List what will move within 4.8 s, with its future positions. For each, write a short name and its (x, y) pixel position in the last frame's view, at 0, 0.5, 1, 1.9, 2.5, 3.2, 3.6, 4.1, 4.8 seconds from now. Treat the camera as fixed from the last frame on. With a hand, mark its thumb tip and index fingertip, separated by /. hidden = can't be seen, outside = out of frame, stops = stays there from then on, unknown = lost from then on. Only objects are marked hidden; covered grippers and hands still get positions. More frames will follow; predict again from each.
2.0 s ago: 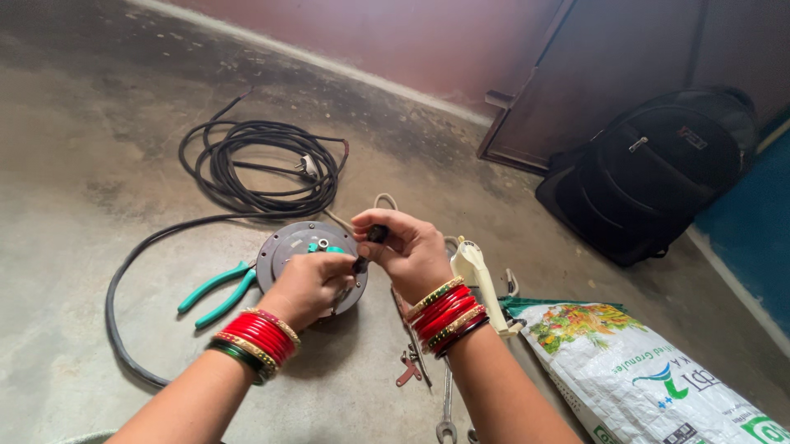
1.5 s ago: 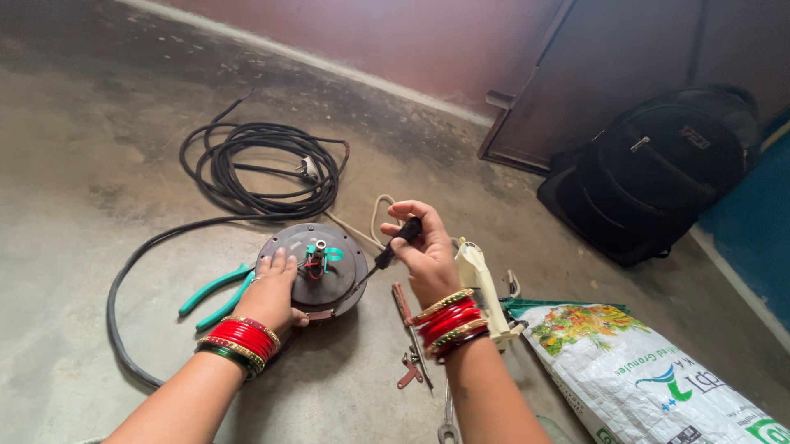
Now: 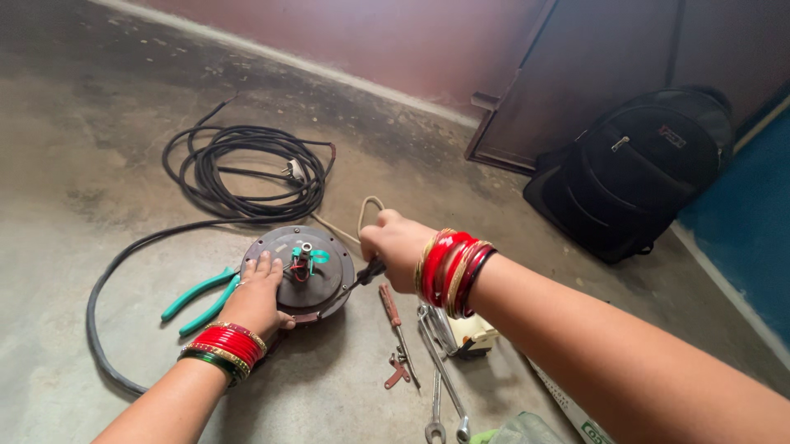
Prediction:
black-handled screwdriver: (362, 280) (333, 285) (364, 272) (367, 276) (355, 293) (347, 289) (344, 283) (382, 286) (345, 290)
right hand: (387, 276)/(368, 253) (341, 274)/(353, 265) (383, 267)/(381, 245) (369, 266)/(402, 269) (360, 290)/(394, 301) (365, 290)/(383, 290) (357, 279)/(369, 271) (378, 267)/(415, 290) (365, 276)/(367, 269)

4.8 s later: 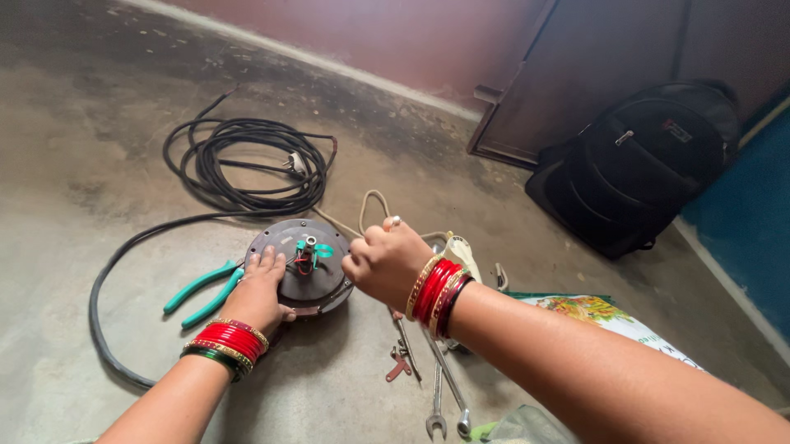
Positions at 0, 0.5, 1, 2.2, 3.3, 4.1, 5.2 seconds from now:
black-handled screwdriver: (347, 286) (361, 281) (356, 283) (359, 270) (349, 255) stops
right hand: (366, 272)/(368, 265) (363, 269)/(387, 260) (374, 274)/(385, 268) (369, 249)/(369, 251) (361, 231)/(355, 215) (357, 226)/(357, 210) (361, 222)/(365, 215)

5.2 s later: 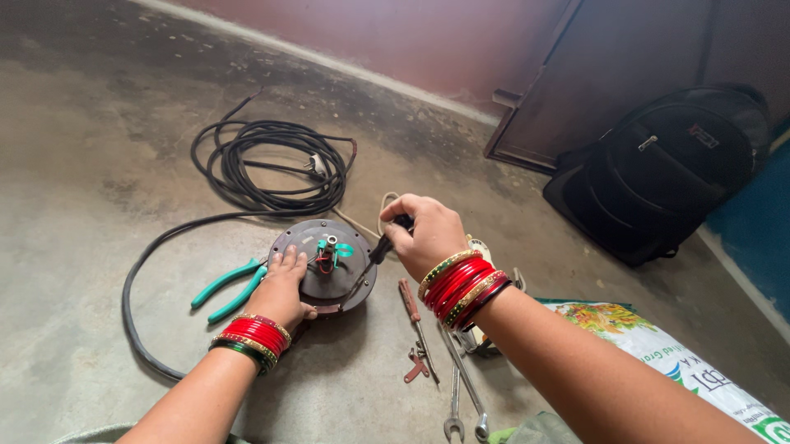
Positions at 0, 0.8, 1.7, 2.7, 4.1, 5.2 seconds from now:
black-handled screwdriver: (375, 259) (391, 276) (374, 259) (381, 264) (394, 289) (397, 285)
right hand: (387, 224)/(390, 216) (404, 237)/(430, 254) (382, 220)/(380, 208) (385, 234)/(395, 233) (403, 274)/(422, 274) (396, 265)/(421, 274)

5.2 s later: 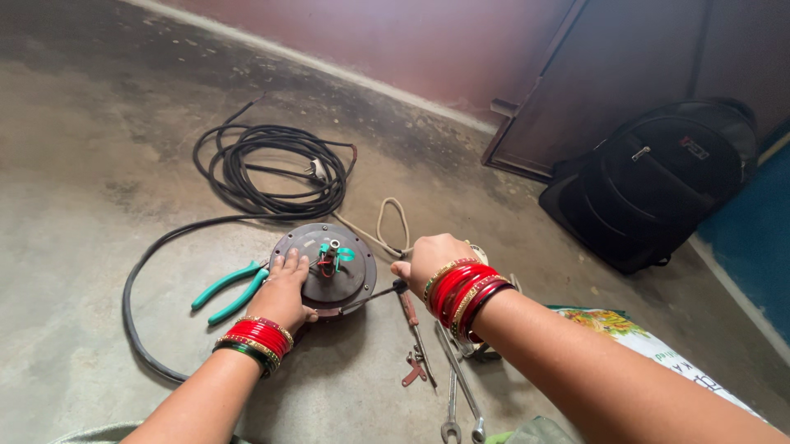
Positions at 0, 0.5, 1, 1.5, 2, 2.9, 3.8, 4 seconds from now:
black-handled screwdriver: (397, 287) (397, 294) (396, 283) (395, 283) (406, 293) (391, 291) (371, 284) (387, 278)
right hand: (397, 268)/(421, 277) (398, 286)/(429, 297) (413, 295)/(415, 285) (400, 272)/(423, 277) (429, 296)/(442, 299) (387, 277)/(416, 291) (397, 277)/(402, 277) (398, 270)/(406, 271)

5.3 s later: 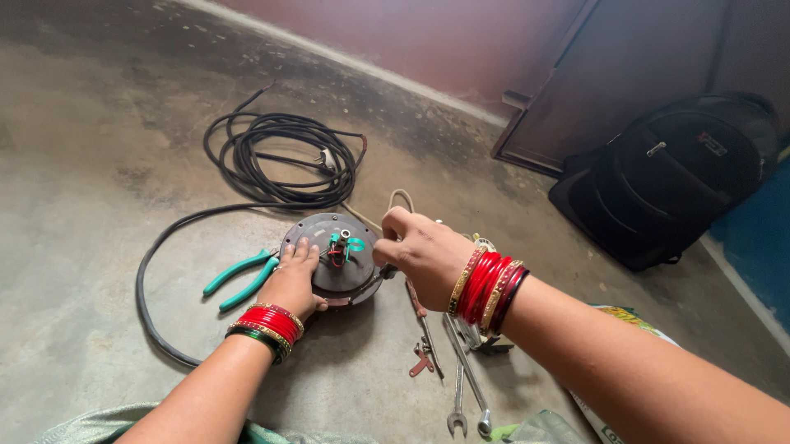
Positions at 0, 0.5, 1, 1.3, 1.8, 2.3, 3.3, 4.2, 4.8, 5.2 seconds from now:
black-handled screwdriver: (385, 271) (385, 270) (389, 271) (390, 266) (386, 266) (392, 264) (409, 275) (406, 278) (391, 283) (386, 281)
right hand: (414, 276)/(385, 263) (393, 274)/(403, 252) (408, 267)/(404, 248) (397, 254)/(413, 239) (390, 251)/(406, 237) (403, 247)/(422, 238) (416, 262)/(444, 265) (414, 282)/(428, 280) (392, 276)/(414, 277) (400, 282)/(405, 282)

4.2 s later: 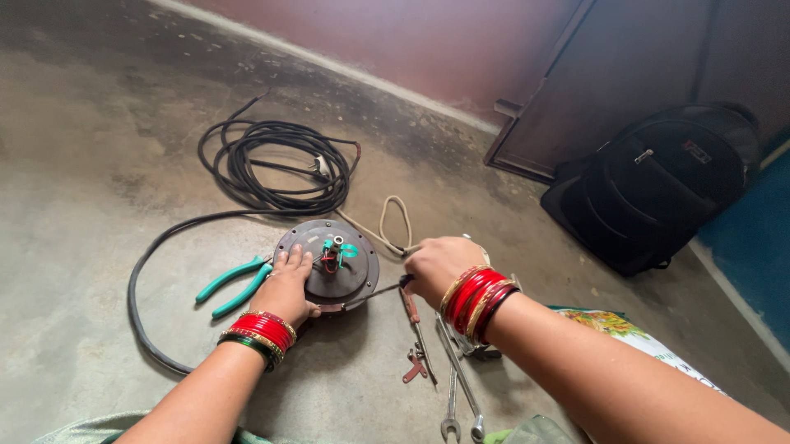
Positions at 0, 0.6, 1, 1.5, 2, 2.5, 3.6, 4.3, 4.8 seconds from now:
black-handled screwdriver: (402, 282) (387, 288) (383, 286) (387, 284) (389, 280) (395, 279) (384, 277) (395, 276) (395, 280)
right hand: (410, 286)/(424, 284) (388, 281)/(410, 281) (396, 286)/(401, 286) (379, 272)/(412, 274) (402, 283)/(398, 269) (409, 280)/(405, 261) (393, 279)/(403, 269) (406, 279)/(411, 265) (416, 278)/(407, 261)

